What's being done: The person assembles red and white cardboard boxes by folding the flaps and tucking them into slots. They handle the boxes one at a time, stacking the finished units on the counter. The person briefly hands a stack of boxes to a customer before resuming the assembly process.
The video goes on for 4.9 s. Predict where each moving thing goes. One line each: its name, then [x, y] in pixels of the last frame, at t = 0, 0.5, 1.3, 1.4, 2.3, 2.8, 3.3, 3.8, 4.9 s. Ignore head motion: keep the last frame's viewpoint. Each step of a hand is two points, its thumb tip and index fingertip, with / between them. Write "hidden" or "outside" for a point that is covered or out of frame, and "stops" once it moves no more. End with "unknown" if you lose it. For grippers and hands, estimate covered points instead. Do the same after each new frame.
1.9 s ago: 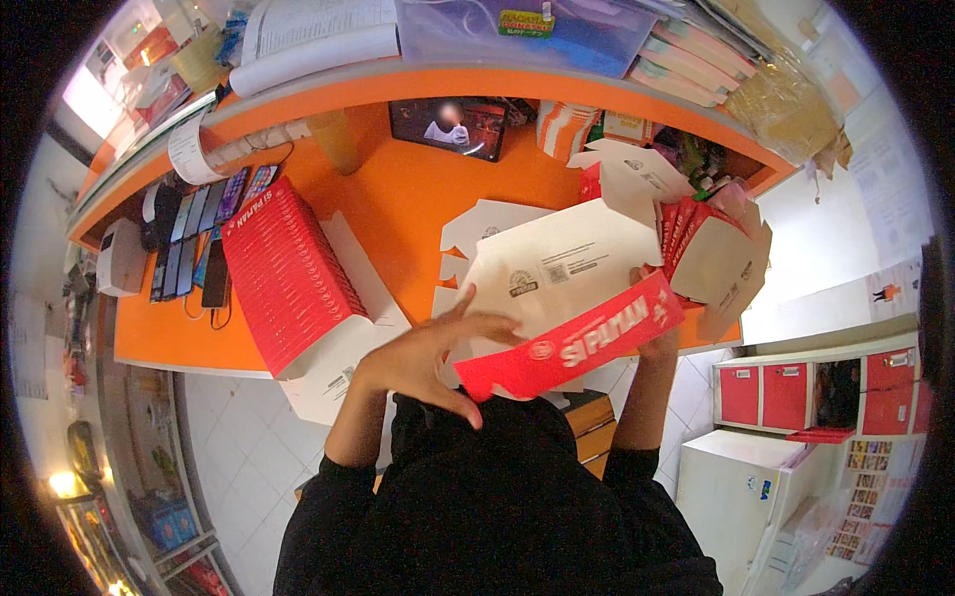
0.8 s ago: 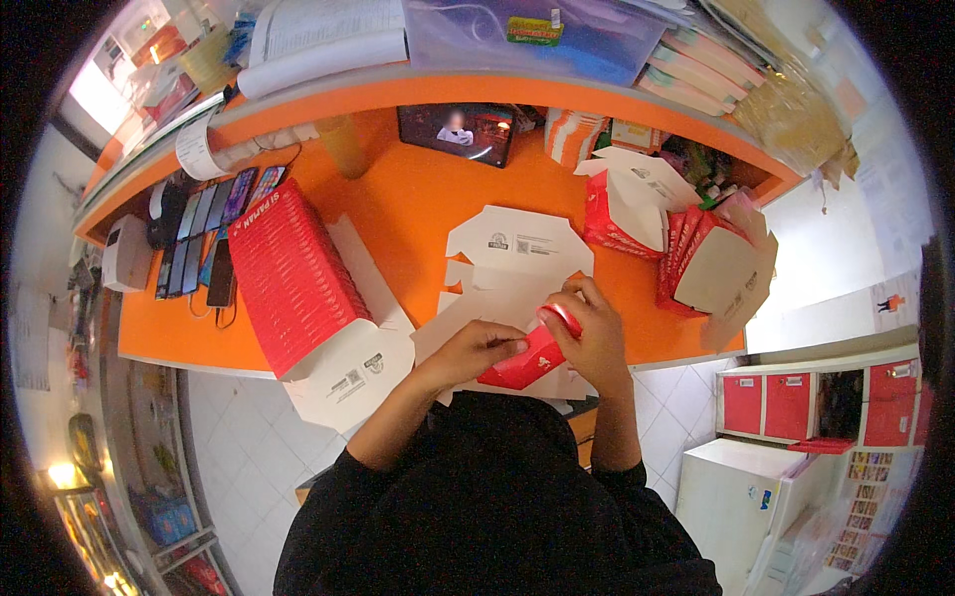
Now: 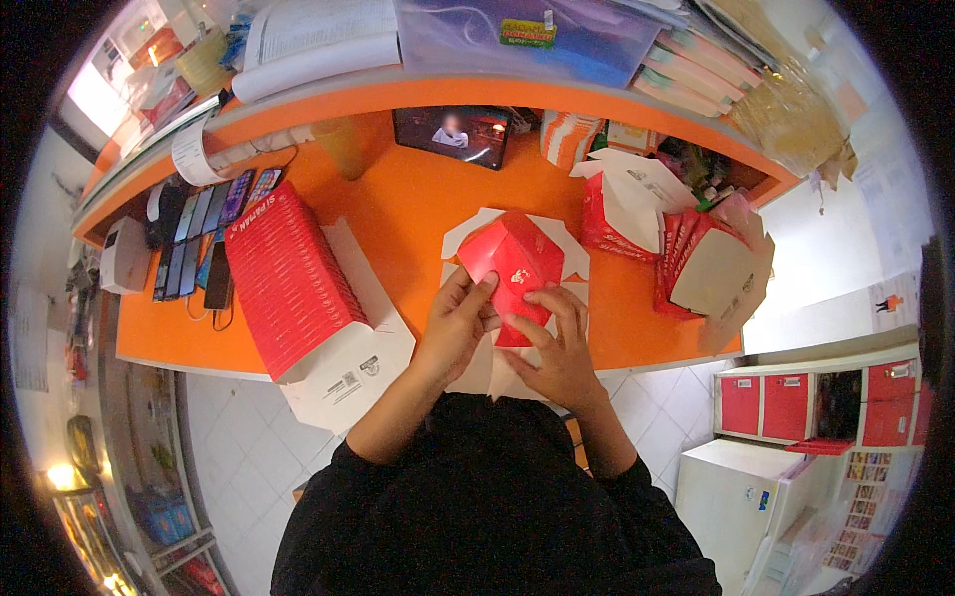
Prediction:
red and white cardboard box: [509, 283] [490, 285] [478, 271] [488, 271] [648, 189] [670, 214] [669, 200] [683, 237] [664, 227]
left hand: [488, 270]/[500, 259] [483, 279]/[493, 261] [514, 320]/[522, 315] [494, 352]/[513, 346] [491, 319]/[495, 290] [489, 322]/[489, 287] [478, 334]/[470, 296] [459, 341]/[427, 303] [442, 347]/[411, 311]
right hand: [509, 354]/[513, 317] [513, 332]/[537, 303] [561, 323]/[557, 296] [580, 328]/[561, 292] [632, 250]/[644, 233] [642, 261]/[646, 254] [636, 258]/[642, 256] [619, 315]/[644, 315] [638, 266]/[640, 265]

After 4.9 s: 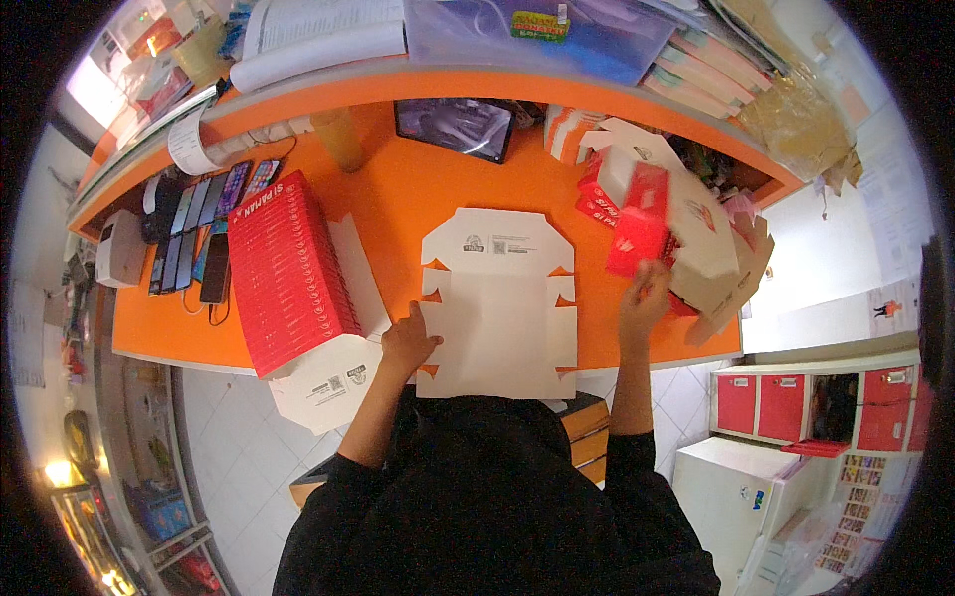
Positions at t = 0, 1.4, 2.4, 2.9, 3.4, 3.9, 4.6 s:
red and white cardboard box: [668, 226] [661, 188] stops
red and white cardboard box: [498, 302] [504, 296] [508, 261] [518, 266] [553, 252] [527, 298] [535, 308]
left hand: [441, 343]/[409, 306] [451, 341]/[417, 300] [493, 291]/[508, 282] [516, 298]/[529, 298] [528, 324]/[535, 315] [514, 326]/[517, 325] [523, 325]/[524, 326]
right hand: [641, 264]/[642, 264] [559, 336]/[578, 317] [508, 390]/[517, 321] [517, 355]/[543, 288] [592, 308]/[586, 267] [541, 307]/[542, 296] [548, 312]/[544, 307]

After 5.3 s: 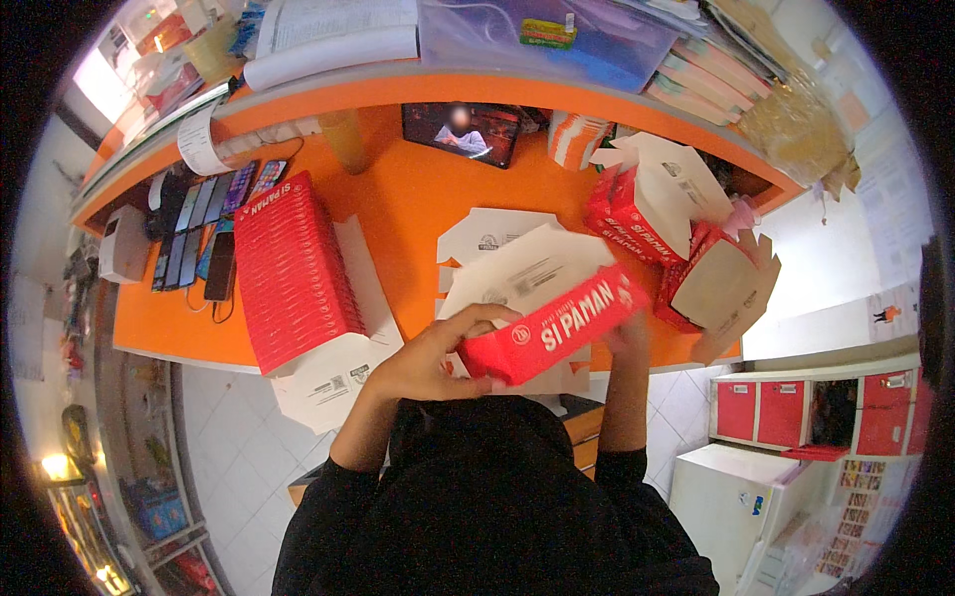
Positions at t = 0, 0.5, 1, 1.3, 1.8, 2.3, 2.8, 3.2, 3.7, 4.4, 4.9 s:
red and white cardboard box: [537, 301] [494, 325] [507, 304] [506, 303] [508, 321] [512, 301] [503, 294] [490, 295] [491, 287] [492, 294] [479, 285]
left hand: [501, 391]/[515, 317] [527, 351]/[514, 314] [512, 334]/[509, 338] [510, 321]/[511, 322] [524, 329]/[527, 329] [504, 297]/[514, 290] [462, 263]/[473, 247] [459, 263]/[464, 238] [487, 286]/[494, 267] [480, 285]/[498, 279] [509, 346]/[520, 339]
right hand: [622, 282]/[607, 269] [539, 328]/[546, 306] [590, 299]/[592, 290] [586, 321]/[596, 304] [550, 308]/[550, 297] [519, 349]/[523, 307] [508, 384]/[507, 360] [505, 361]/[513, 328] [518, 331]/[528, 302] [519, 345]/[519, 320] [554, 336]/[549, 303]

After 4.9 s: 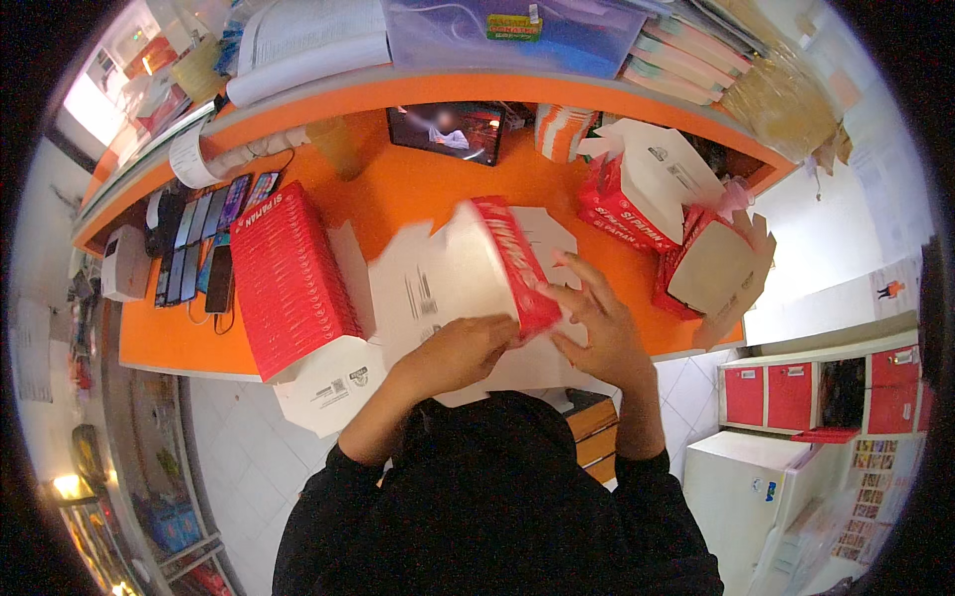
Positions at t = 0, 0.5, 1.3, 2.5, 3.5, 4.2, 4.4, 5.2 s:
red and white cardboard box: [466, 280] [564, 290] [646, 294] [643, 285] stops
red and white cardboard box: [551, 246] [551, 246] [510, 290] [469, 266] [511, 323] [481, 324] [510, 319] [541, 282]
left hand: [503, 340]/[514, 333] [513, 378]/[524, 342] [469, 363]/[466, 359] [490, 314]/[507, 299] [515, 332]/[519, 333] [516, 334]/[523, 332] [517, 339]/[525, 336] [465, 389]/[474, 297]
right hand: [546, 328]/[538, 295] [566, 355]/[570, 345] [603, 343]/[609, 328] [503, 362]/[516, 302] [539, 306]/[536, 293] [536, 317]/[537, 312] [555, 303]/[557, 300] [656, 274]/[637, 257]

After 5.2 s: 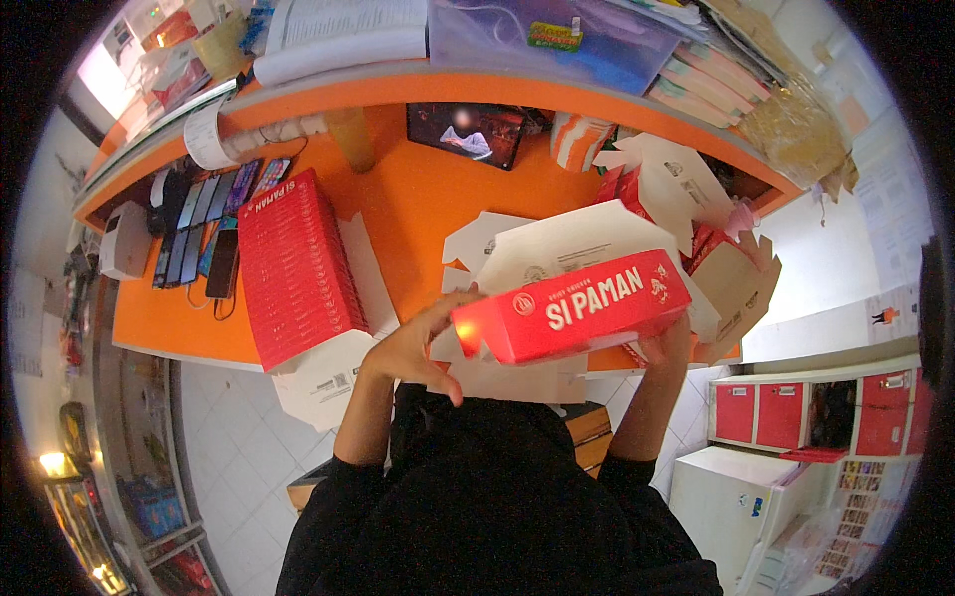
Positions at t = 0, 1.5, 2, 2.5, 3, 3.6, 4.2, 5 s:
red and white cardboard box: [575, 288] [495, 317] [498, 326] [484, 287] [479, 275] [490, 284] [497, 313] [554, 286]
left hand: [479, 389]/[493, 299] [503, 328]/[505, 333] [516, 326]/[520, 329] [452, 268]/[460, 250] [480, 282]/[484, 266] [514, 289]/[529, 293] [500, 386]/[507, 380] [548, 381]/[564, 329]
right hand: [664, 288]/[646, 271] [539, 302]/[551, 292] [524, 315]/[521, 301] [505, 357]/[508, 330] [507, 319]/[521, 283] [519, 317]/[532, 300] [559, 390]/[534, 342] [569, 386]/[597, 346]

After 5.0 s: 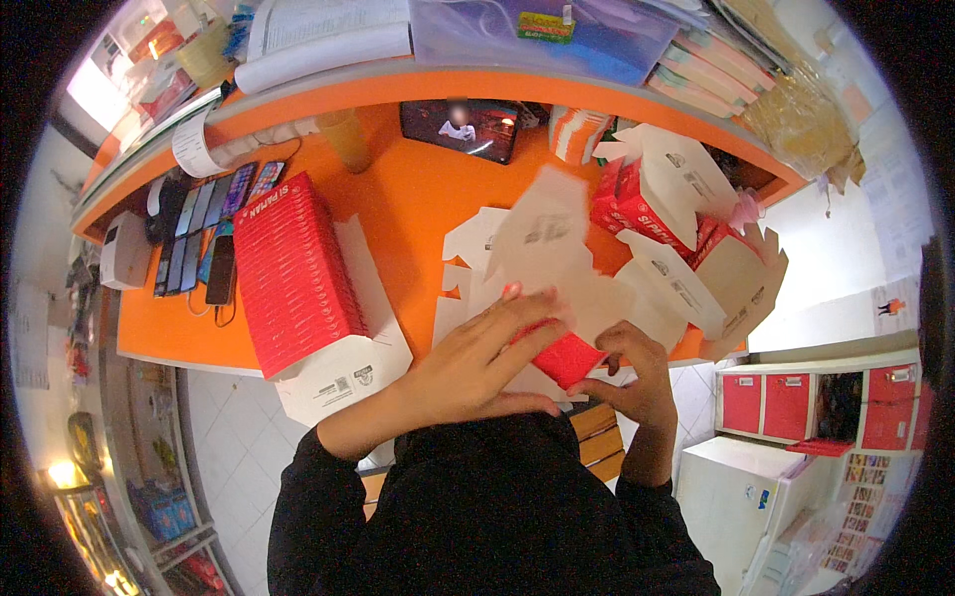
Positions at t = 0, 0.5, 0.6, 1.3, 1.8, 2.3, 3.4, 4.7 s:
red and white cardboard box: [552, 291] [606, 296] [608, 296] [614, 333] [677, 303] [672, 295] stops
red and white cardboard box: [469, 261] [469, 261] [469, 261] [469, 261] [469, 261] [519, 303] [509, 266] [530, 264]
left hand: [547, 389]/[561, 337] outside outside outside outside [493, 338]/[473, 307] [520, 305]/[529, 306] [500, 337]/[507, 327]
right hand: [570, 390]/[598, 349] [573, 370]/[612, 355] [573, 370]/[614, 353] [567, 391]/[591, 386] [608, 326]/[621, 312] [578, 351]/[606, 334] [556, 373]/[550, 323] [568, 301]/[565, 267]

